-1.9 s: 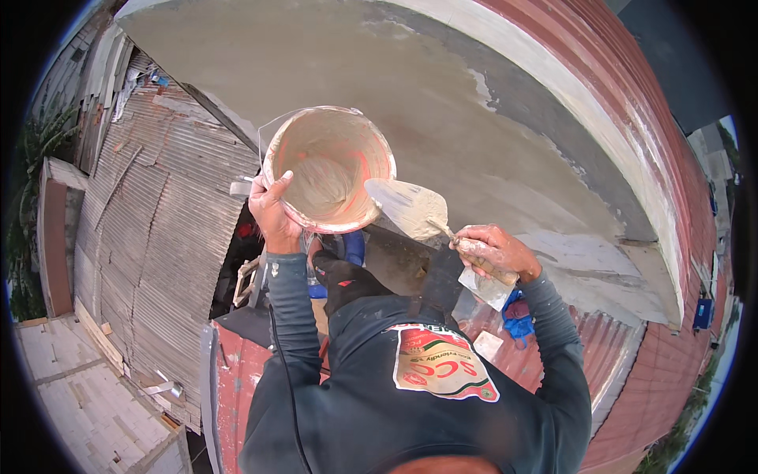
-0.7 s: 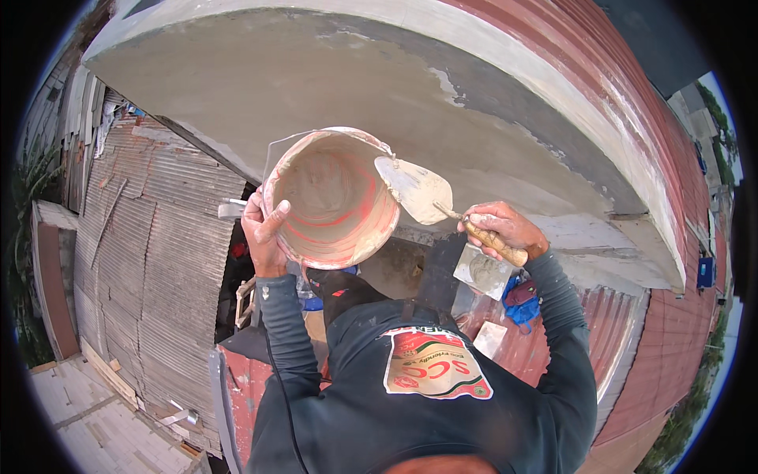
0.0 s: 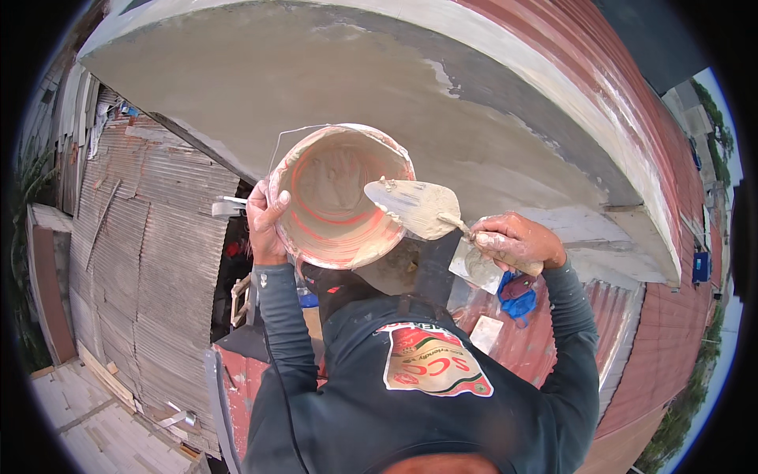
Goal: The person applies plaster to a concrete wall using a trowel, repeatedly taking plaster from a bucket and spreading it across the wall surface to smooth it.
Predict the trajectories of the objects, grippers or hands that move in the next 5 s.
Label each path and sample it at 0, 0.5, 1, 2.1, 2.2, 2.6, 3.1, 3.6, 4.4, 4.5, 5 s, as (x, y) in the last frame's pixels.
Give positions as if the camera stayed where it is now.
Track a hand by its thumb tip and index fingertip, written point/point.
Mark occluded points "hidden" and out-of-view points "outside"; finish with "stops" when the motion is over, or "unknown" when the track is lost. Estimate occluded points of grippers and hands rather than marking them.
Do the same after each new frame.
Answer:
plaster-coated orange bucket: (341, 196) (349, 200) (350, 187) (379, 223) (377, 223) (392, 226) (421, 222) (354, 201) (285, 189) stops
wooden-handled steel trowel: (434, 216) (405, 205) (418, 222) (478, 270) (478, 271) (485, 279) (472, 269) (446, 263) (391, 177) (385, 183) (392, 195)
left hand: (286, 196)/(280, 189) (351, 186)/(330, 190) (315, 168)/(299, 177) (353, 198)/(349, 198) (352, 201)/(349, 196) (368, 206)/(358, 212) (397, 199)/(386, 200) (324, 187)/(315, 176) (250, 187)/(240, 194) (254, 185)/(243, 188) (247, 191)/(240, 188)
right hand: (480, 236)/(473, 239) (420, 220)/(430, 224) (457, 233)/(449, 249) (466, 281)/(470, 285) (465, 280)/(468, 285) (471, 290)/(468, 293) (465, 302)/(473, 292) (457, 296)/(460, 283) (433, 204)/(422, 186) (432, 200)/(416, 181) (426, 224)/(422, 201)

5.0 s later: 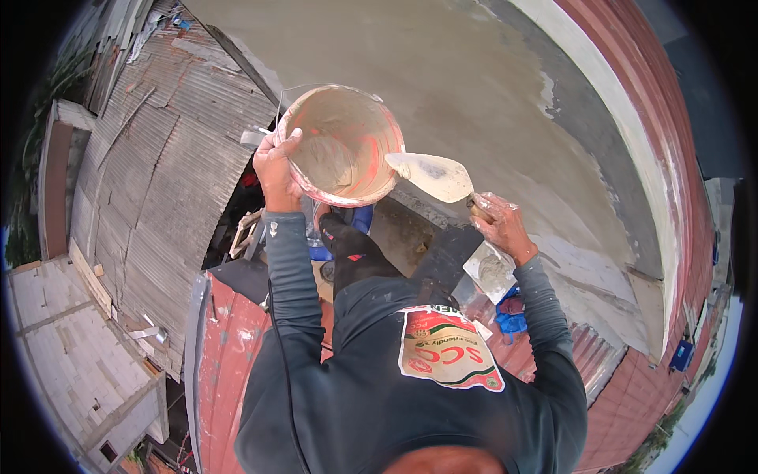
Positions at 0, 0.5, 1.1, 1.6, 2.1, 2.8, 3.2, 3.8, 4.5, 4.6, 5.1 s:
plaster-coated orange bucket: (340, 146) (313, 156) (296, 183) (302, 189) (300, 190) (319, 184) (401, 200) (452, 227) (443, 218) (439, 219) (420, 216)
wooden-handled steel trowel: (447, 182) (437, 125) (439, 64) (436, 102) (485, 74) (513, 87) (515, 113) (513, 150) (507, 176) (501, 174) (470, 169)
left hand: (298, 130)/(291, 125) (274, 146)/(270, 144) (259, 177)/(256, 177) (264, 183)/(261, 182) (262, 181)/(260, 183) (282, 175)/(278, 176) (361, 174)/(346, 162) (444, 175)/(450, 154) (389, 253)/(393, 251) (392, 256)/(394, 253) (396, 255)/(389, 249)
right hand: (471, 223)/(474, 199) (446, 172)/(453, 156) (445, 110)/(455, 105) (442, 138)/(452, 128) (493, 124)/(503, 112) (512, 135)/(516, 125) (509, 174)/(507, 171) (512, 211)/(496, 198) (487, 220)/(478, 209) (482, 216)/(473, 209) (456, 207)/(451, 205)

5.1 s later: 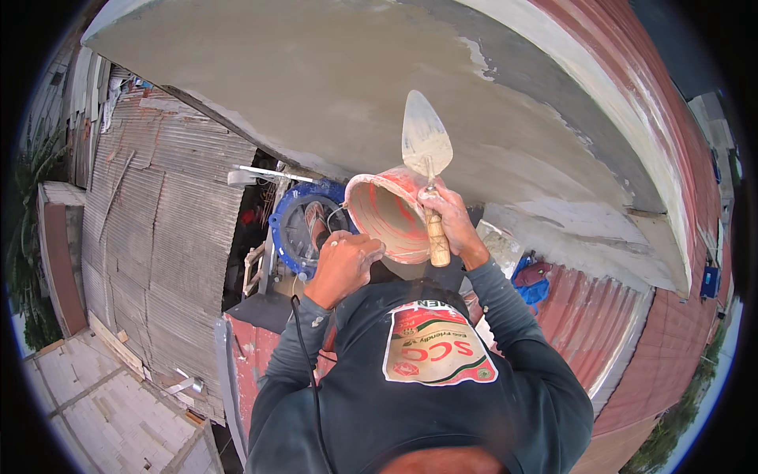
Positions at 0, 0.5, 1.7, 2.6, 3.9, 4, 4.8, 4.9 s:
plaster-coated orange bucket: (391, 214) (378, 201) (326, 209) (335, 181) (353, 176) (355, 174) (336, 150) (343, 148)
wooden-handled steel trowel: (428, 156) (426, 148) (406, 173) (424, 161) (401, 156) (405, 151) (356, 174) (376, 175)
left hand: (377, 257)/(369, 254) (347, 254)/(344, 252) (287, 201)/(288, 190) (275, 166)/(290, 154) (351, 174)/(336, 162) (354, 176)/(338, 165) (284, 191)/(267, 150) (289, 189)/(275, 145)
right hand: (424, 197)/(419, 196) (421, 193)/(413, 191) (430, 196)/(439, 202) (449, 183)/(452, 199) (415, 194)/(421, 198) (416, 188)/(423, 190) (381, 198)/(381, 218) (391, 204)/(398, 220)

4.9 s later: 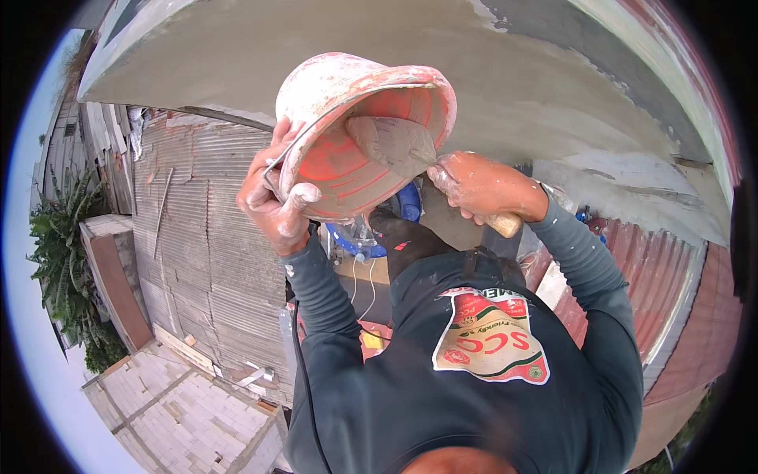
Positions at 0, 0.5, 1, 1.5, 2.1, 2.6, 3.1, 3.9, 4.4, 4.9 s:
plaster-coated orange bucket: (365, 134) (346, 126) (321, 144) (311, 137) (308, 163) (287, 185) (296, 211) (304, 213) (309, 212) (314, 217)
wooden-handled steel trowel: (410, 152) (332, 198) (362, 157) (400, 166) (414, 151) (443, 70) (473, 75) (463, 35) (458, 72) (472, 107)
left hand: (316, 187)/(296, 144) (260, 196)/(254, 155) (278, 179)/(244, 150) (271, 164)/(244, 145) (273, 181)/(258, 161) (264, 207)/(243, 194) (271, 236)/(259, 227) (274, 243)/(260, 228) (278, 239)/(265, 225) (282, 242)/(269, 226)
right hand: (430, 180)/(441, 195) (370, 193)/(365, 226) (404, 187)/(399, 206) (441, 202)/(443, 181) (471, 164)/(456, 146) (470, 111)/(476, 99) (495, 109)/(505, 108) (478, 82)/(484, 69) (476, 107)/(482, 101) (485, 135)/(491, 126)

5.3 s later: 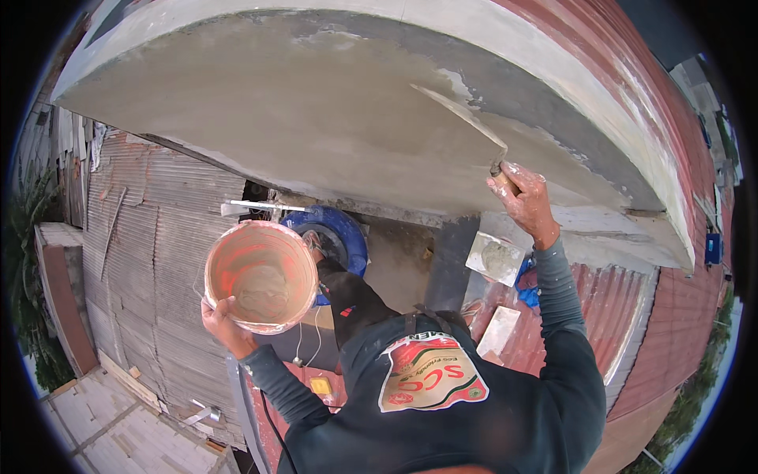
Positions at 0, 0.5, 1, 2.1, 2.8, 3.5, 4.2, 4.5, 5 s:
plaster-coated orange bucket: (262, 276) (258, 282) (265, 284) (255, 285) (257, 282) (263, 279) (271, 271) (274, 270) (284, 264)
wooden-handled steel trowel: (481, 128) (389, 148) (418, 173) (479, 133) (473, 170) (464, 157) (473, 181) (514, 147) (519, 164)
left hand: (231, 302)/(216, 285) (227, 308)/(214, 293) (236, 308)/(224, 293) (228, 310)/(214, 294) (225, 306)/(212, 289) (229, 302)/(216, 284) (237, 291)/(226, 272) (239, 290)/(227, 271) (245, 283)/(233, 257)
right hand: (490, 184)/(500, 167) (406, 176)/(411, 172) (425, 196)/(432, 189) (482, 180)/(490, 165) (485, 203)/(492, 189) (478, 188)/(477, 188) (482, 207)/(488, 195) (522, 191)/(525, 178) (532, 200)/(534, 189)

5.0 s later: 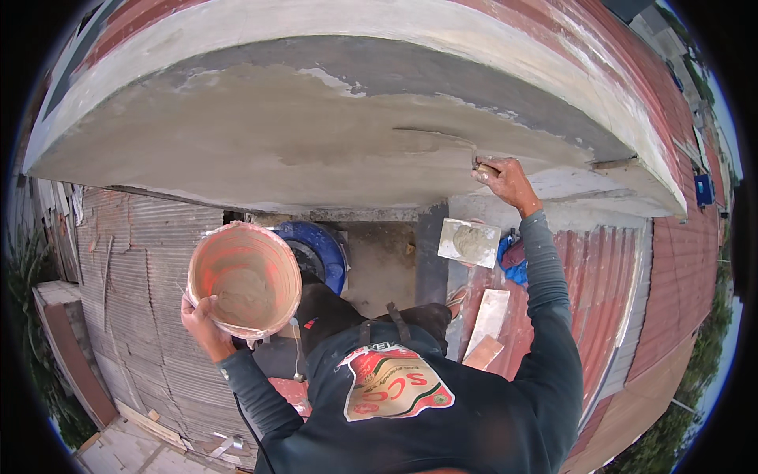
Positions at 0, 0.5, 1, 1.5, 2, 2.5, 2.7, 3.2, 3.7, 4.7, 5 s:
plaster-coated orange bucket: (244, 280) (247, 279) (255, 273) (276, 253) (264, 262) (254, 245) (252, 244) (209, 239) (202, 246) (202, 278) (217, 296)
wooden-handled steel trowel: (456, 141) (453, 124) (456, 157) (381, 201) (303, 276) (310, 228) (284, 280) (216, 285) (277, 244) (255, 188) (219, 128)
left hand: (212, 302)/(199, 280) (212, 302)/(200, 278) (220, 287)/(208, 267) (237, 250)/(229, 232) (254, 275)/(233, 277) (213, 282)/(195, 246) (194, 287)/(182, 244) (176, 307)/(155, 270) (173, 272)/(155, 262) (186, 302)/(173, 297) (203, 316)/(186, 305)
right hand: (475, 174)/(479, 163) (474, 162)/(476, 152) (470, 180)/(473, 169) (410, 235)/(418, 219) (317, 270)/(321, 279) (320, 253)/(337, 255) (299, 276)/(309, 294) (243, 268)/(240, 301) (320, 270)/(311, 250) (295, 221)/(288, 191) (238, 152)/(250, 152)

